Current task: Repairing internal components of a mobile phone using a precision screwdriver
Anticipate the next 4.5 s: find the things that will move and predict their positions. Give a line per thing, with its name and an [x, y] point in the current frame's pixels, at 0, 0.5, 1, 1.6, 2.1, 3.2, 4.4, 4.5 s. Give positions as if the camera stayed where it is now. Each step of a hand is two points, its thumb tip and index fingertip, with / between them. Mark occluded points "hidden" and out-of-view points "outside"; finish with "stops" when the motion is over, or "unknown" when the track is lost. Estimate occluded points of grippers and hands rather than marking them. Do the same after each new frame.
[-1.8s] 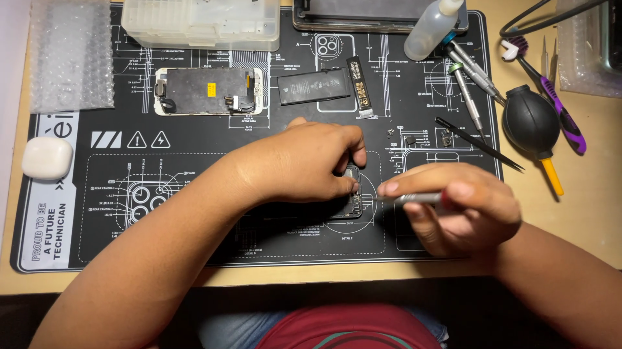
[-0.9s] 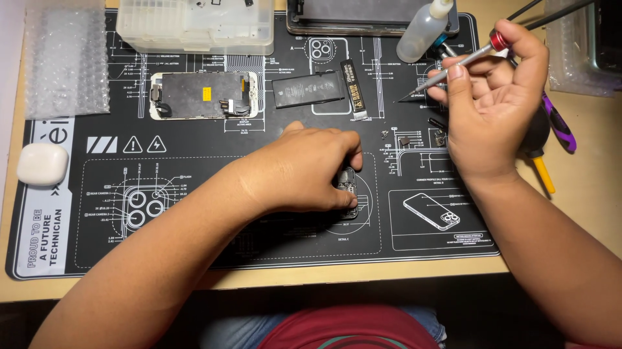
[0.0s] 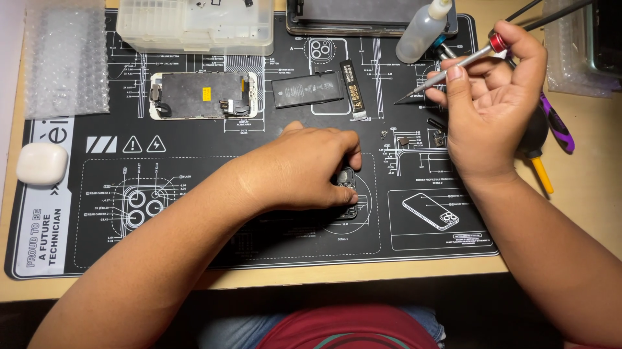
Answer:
silver precision screwdriver with red cap: [453, 71] [450, 70] [456, 73] [376, 174] [374, 173] [407, 124] [397, 138] [392, 151]
left hand: [355, 200]/[351, 170] [357, 196]/[350, 169] [328, 156]/[338, 150] [340, 212]/[335, 163] stops
right hand: [457, 66]/[500, 32] [457, 66]/[500, 32] [465, 71]/[513, 32] [378, 182]/[400, 151] [375, 180]/[397, 150] [403, 116]/[438, 77] [394, 139]/[431, 99] [389, 157]/[425, 119]

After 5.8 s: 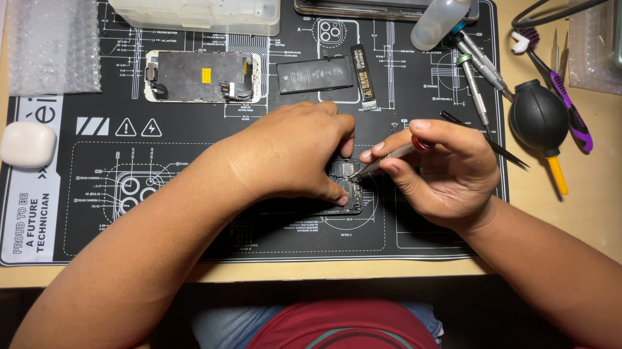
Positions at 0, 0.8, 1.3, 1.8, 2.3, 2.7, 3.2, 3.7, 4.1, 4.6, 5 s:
silver precision screwdriver with red cap: [387, 159] [384, 164] [378, 173] [369, 166] [368, 175] [373, 169] [372, 171] [368, 172] [365, 181] [468, 68] [452, 73]
left hand: [344, 209]/[343, 156] [344, 209]/[342, 157] [343, 209]/[342, 157] [342, 207]/[344, 158] [354, 193]/[343, 159] [352, 198]/[343, 157] [351, 199]/[342, 158] [349, 199]/[343, 151] [348, 192]/[339, 159] [356, 188]/[341, 158] [356, 189]/[341, 158]
right hand: [388, 163]/[419, 127] [378, 173]/[411, 137] [380, 180]/[397, 158] [363, 175]/[383, 150] [373, 180]/[381, 162] [365, 177]/[394, 154] [367, 174]/[392, 156] [365, 182]/[387, 157] [361, 185]/[377, 172] [463, 69]/[530, 15] [447, 74]/[501, 21]

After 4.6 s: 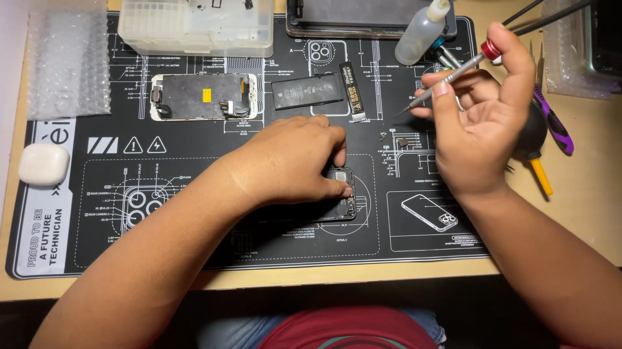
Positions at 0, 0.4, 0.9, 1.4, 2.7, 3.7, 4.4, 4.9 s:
silver precision screwdriver with red cap: [445, 81] [432, 86] [434, 83] [435, 85] [433, 82] [414, 101] [412, 103] [409, 105]
left hand: [349, 196]/[334, 168] [349, 197]/[334, 167] [349, 196]/[334, 167] [348, 195]/[335, 168] [350, 162]/[330, 161] [367, 151]/[354, 144] [360, 147]/[359, 146] [361, 147]/[360, 145]
right hand: [440, 82]/[495, 33] [427, 87]/[471, 38] [429, 83]/[476, 37] [427, 82]/[478, 34] [428, 80]/[477, 35] [409, 105]/[457, 51] [403, 110]/[450, 58] [401, 111]/[446, 59]

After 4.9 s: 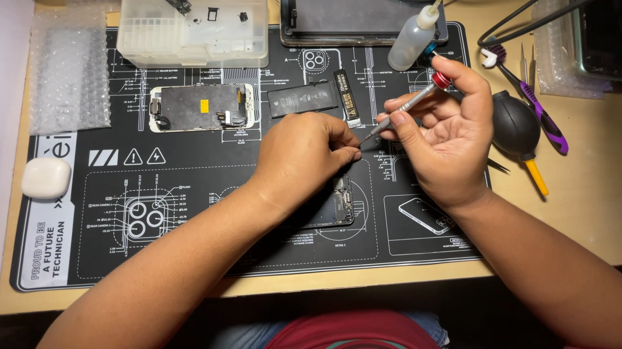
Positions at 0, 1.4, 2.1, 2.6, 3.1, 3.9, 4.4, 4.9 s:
silver precision screwdriver with red cap: [402, 111] [402, 111] [405, 110] [400, 108] [400, 110] [399, 109] [403, 159] [363, 215]
left hand: [357, 153]/[356, 150] [358, 156]/[351, 151] [358, 158]/[350, 150] [338, 157]/[325, 161] [337, 154]/[325, 161] [339, 155]/[326, 162] [346, 194]/[328, 160] [340, 202]/[330, 162]
right hand: [395, 116]/[436, 66] [394, 119]/[434, 68] [402, 113]/[444, 64] [395, 114]/[432, 64] [394, 115]/[429, 67] [394, 115]/[430, 65] [398, 171]/[441, 127] [350, 220]/[371, 203]

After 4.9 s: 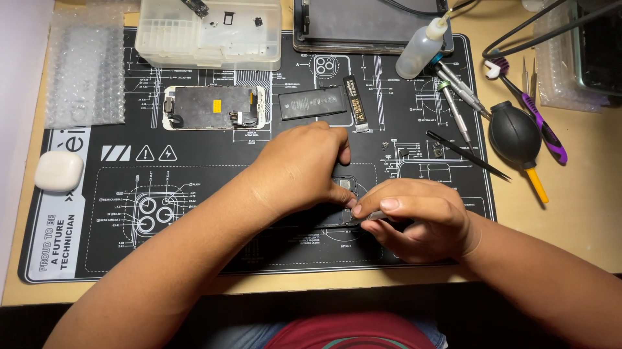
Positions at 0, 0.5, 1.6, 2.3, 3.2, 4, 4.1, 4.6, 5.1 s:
silver precision screwdriver with red cap: [374, 215] [370, 215] [359, 224] [370, 205] [393, 168] [413, 129] [413, 129] stops
left hand: [347, 204]/[338, 165] [349, 204]/[338, 166] [348, 201]/[338, 165] [347, 204]/[337, 166] [354, 211]/[340, 163] [350, 174]/[348, 170] [349, 170]/[348, 171] [358, 170]/[351, 169] [358, 169]/[352, 168]
right hand: [360, 220]/[383, 203] [358, 220]/[376, 205] [352, 230]/[361, 224] [362, 210]/[382, 177] [394, 177]/[418, 128] [416, 130]/[451, 83] [415, 130]/[452, 85] [410, 134]/[442, 94] [410, 135]/[443, 93]

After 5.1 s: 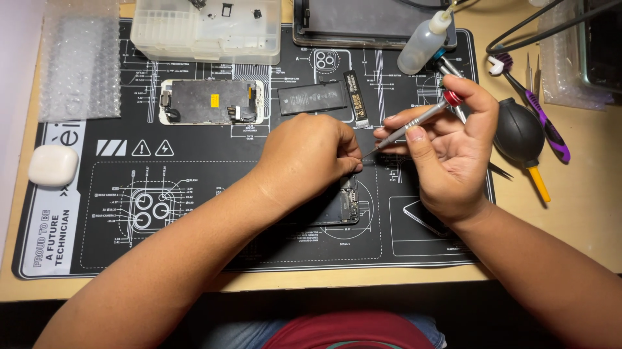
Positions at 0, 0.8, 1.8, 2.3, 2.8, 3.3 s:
silver precision screwdriver with red cap: [409, 126] [407, 125] [410, 122] [409, 122] [404, 169] [371, 214]
left hand: [357, 165]/[351, 164] [357, 167]/[351, 166] [359, 198]/[350, 164] [349, 205]/[352, 163] [347, 207]/[352, 162] [350, 213]/[353, 164]
right hand: [411, 131]/[446, 88] [408, 131]/[440, 86] [412, 128]/[441, 85] [411, 127]/[436, 84] [403, 183]/[437, 145] [373, 219]/[384, 206]

